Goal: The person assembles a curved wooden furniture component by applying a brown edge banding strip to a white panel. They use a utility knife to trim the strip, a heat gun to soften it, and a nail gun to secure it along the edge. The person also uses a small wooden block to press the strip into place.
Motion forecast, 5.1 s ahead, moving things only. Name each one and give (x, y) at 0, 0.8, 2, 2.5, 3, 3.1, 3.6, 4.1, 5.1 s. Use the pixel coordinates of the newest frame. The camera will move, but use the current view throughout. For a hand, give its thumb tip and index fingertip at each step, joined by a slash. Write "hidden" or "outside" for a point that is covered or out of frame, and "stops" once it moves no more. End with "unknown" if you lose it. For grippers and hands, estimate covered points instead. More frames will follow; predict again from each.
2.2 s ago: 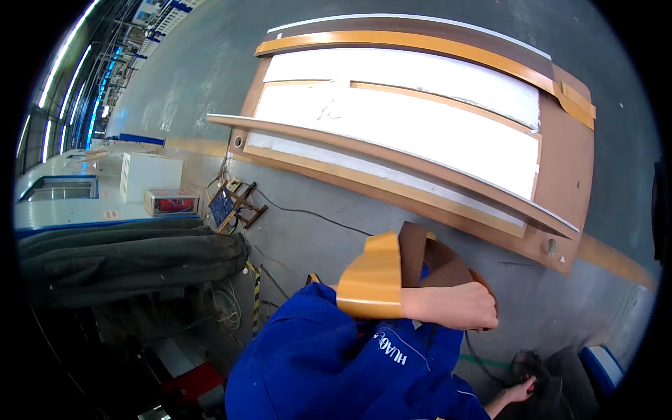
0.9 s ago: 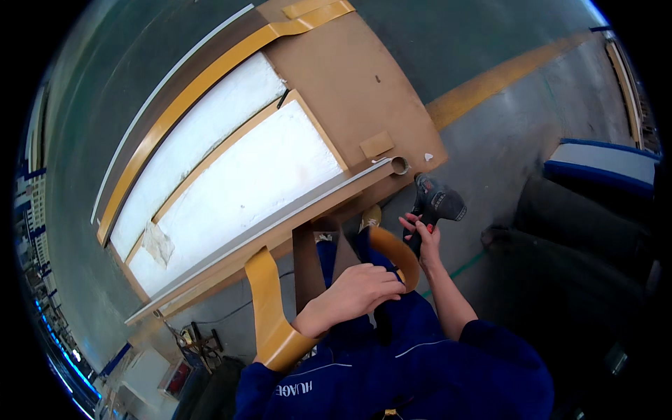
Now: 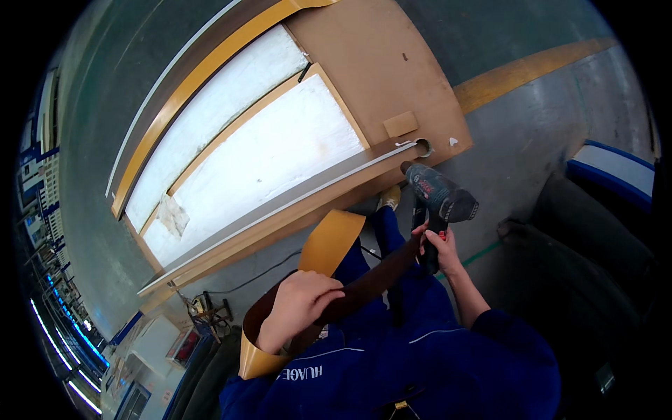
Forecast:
brown edge banding strip with yellow backing: (315, 262) (294, 240) (304, 239) stops
blue-black heat gun: (438, 199) (466, 144) (453, 189) (451, 188) (446, 189) (448, 188) (449, 188) (449, 188) (440, 122)
left hand: (341, 292)/(338, 286) (365, 164)/(362, 162) (366, 166)/(366, 164) stops
right hand: (428, 230)/(426, 223) (450, 154)/(454, 150) (460, 229)/(449, 223) (443, 232)/(442, 207) (438, 230)/(437, 209) (439, 229)/(438, 209) (440, 228)/(440, 206) (441, 228)/(440, 206) (408, 146)/(449, 133)

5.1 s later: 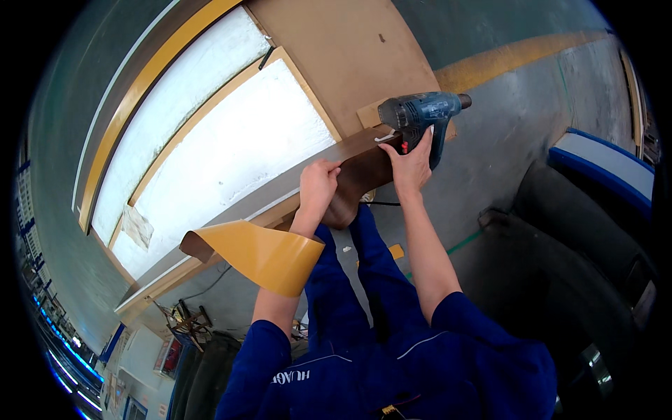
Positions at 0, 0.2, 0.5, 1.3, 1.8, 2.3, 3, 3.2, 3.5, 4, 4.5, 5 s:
brown edge banding strip with yellow backing: (268, 255) (266, 254) (265, 253) (270, 252) (268, 253) (269, 253) (268, 253) (268, 253) (268, 253) (268, 254) (268, 252) (246, 270)
blue-black heat gun: (422, 115) (422, 117) (428, 114) (444, 207) (420, 203) (424, 200) (436, 193) (439, 192) (444, 137) (411, 111) (416, 114) (458, 160)
left hand: (337, 169)/(338, 164) (336, 169)/(338, 164) (336, 169)/(338, 164) (337, 168)/(338, 162) (338, 168)/(339, 161) (337, 168)/(338, 161) (336, 168)/(337, 162) (336, 168)/(336, 161) (335, 167)/(336, 161) (336, 167)/(336, 161) (338, 167)/(338, 161) (319, 184)/(318, 173)
right hand: (385, 143)/(432, 128) (386, 142)/(433, 129) (395, 137)/(436, 129) (430, 237)/(432, 237) (409, 238)/(410, 242) (410, 233)/(412, 238) (423, 225)/(424, 231) (426, 221)/(429, 224) (410, 158)/(454, 153) (380, 142)/(434, 122) (395, 135)/(443, 124) (441, 174)/(466, 168)

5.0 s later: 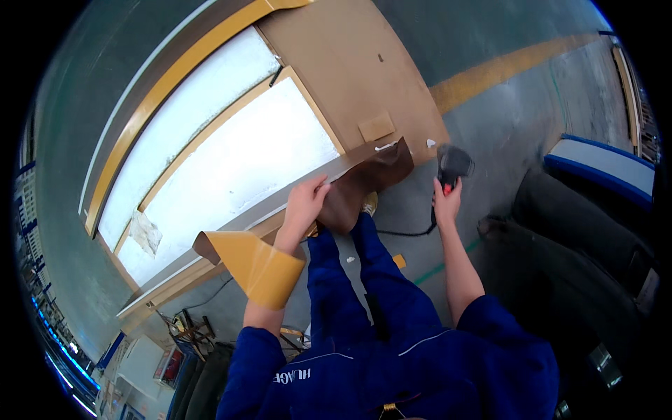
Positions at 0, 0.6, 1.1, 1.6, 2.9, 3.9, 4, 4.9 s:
brown edge banding strip with yellow backing: (257, 268) (231, 372) (228, 405) (198, 392) (156, 311) (124, 368) stops
blue-black heat gun: (452, 168) (471, 224) (418, 274) (363, 287) (268, 347) (254, 355) (257, 357) (246, 351)
left hand: (327, 189)/(325, 180) (210, 389)/(204, 365) outside outside (124, 345)/(123, 346) (108, 360)/(115, 369) stops
right hand: (436, 181)/(459, 176) (456, 228)/(462, 229) (400, 280)/(409, 280) (348, 294)/(361, 295) (263, 342)/(261, 345) (248, 350)/(249, 352) (251, 351)/(251, 352) (244, 351)/(245, 352)

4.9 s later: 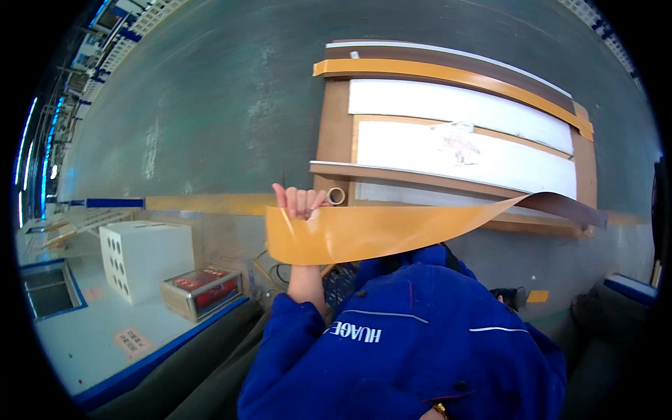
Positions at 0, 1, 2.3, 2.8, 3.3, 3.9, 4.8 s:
brown edge banding strip with yellow backing: (430, 226) (457, 207) (457, 196) (420, 190) (415, 184) (419, 167) (413, 179)
blue-black heat gun: (509, 297) (493, 315) (480, 301) (470, 276) (435, 243) (441, 256) (403, 213)
left hand: (273, 185)/(290, 215) (274, 193)/(287, 193) (300, 189)/(306, 191) (307, 191)/(312, 191) (309, 184)/(314, 184) (299, 178)/(305, 175) (311, 182)/(312, 183)
right hand: (500, 300)/(494, 304) (485, 310)/(481, 314) (470, 300)/(468, 307) (453, 286)/(458, 290) (419, 261)/(427, 262) (425, 268)/(433, 270) (392, 240)/(396, 240)

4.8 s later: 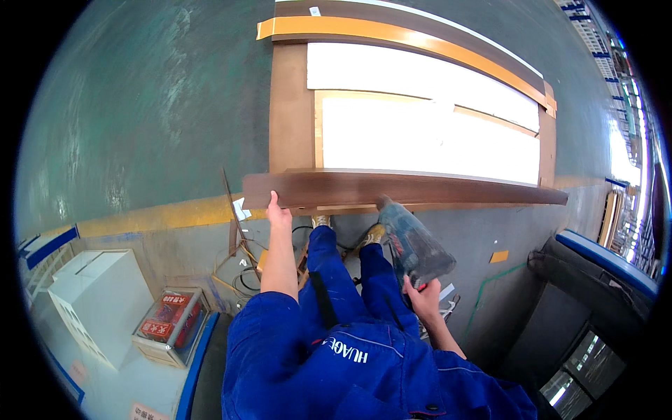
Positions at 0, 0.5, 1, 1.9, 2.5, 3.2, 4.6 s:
brown edge banding strip with yellow backing: (410, 190) (403, 191) (401, 192) (402, 191) (407, 189) (410, 191) (447, 192)
blue-black heat gun: (414, 246) (348, 216) (335, 205) (343, 202) (375, 207) (371, 223) (396, 254)
left hand: (273, 190)/(272, 188) (277, 192)/(274, 190) (277, 194)/(277, 191) (281, 205)/(274, 192) (299, 157)/(287, 143) (231, 169)/(230, 165) (272, 181)/(273, 176)
right hand: (406, 279)/(411, 279) (352, 253)/(357, 245) (337, 235)/(343, 231) (342, 232)/(347, 229) (367, 238)/(372, 235) (366, 259)/(371, 258) (387, 276)/(392, 272)

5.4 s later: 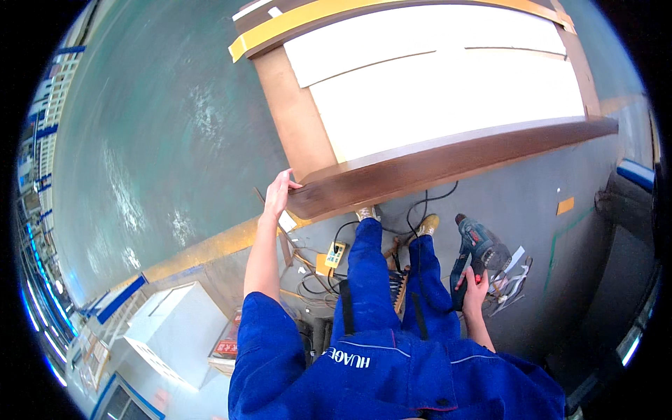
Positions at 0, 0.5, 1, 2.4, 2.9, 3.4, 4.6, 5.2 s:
brown edge banding strip with yellow backing: (452, 161) (439, 167) (439, 167) (439, 167) (536, 125) (528, 116) (483, 99) (483, 99)
blue-black heat gun: (480, 249) (490, 255) (494, 261) (474, 334) (474, 340) (510, 318) hidden hidden
left hand: (285, 172)/(290, 169) (261, 200)/(259, 194) (308, 293)/(309, 296) (343, 194)/(344, 203) (356, 173)/(359, 180) (354, 150)/(359, 154) (412, 346)/(412, 344) (415, 346)/(416, 348)
right hand: (469, 268)/(471, 270) (483, 268)/(482, 272) (487, 272)/(485, 279) (476, 334)/(472, 332) (475, 332)/(471, 328) (510, 309)/(507, 307) (579, 210)/(571, 210) (578, 207)/(570, 205)

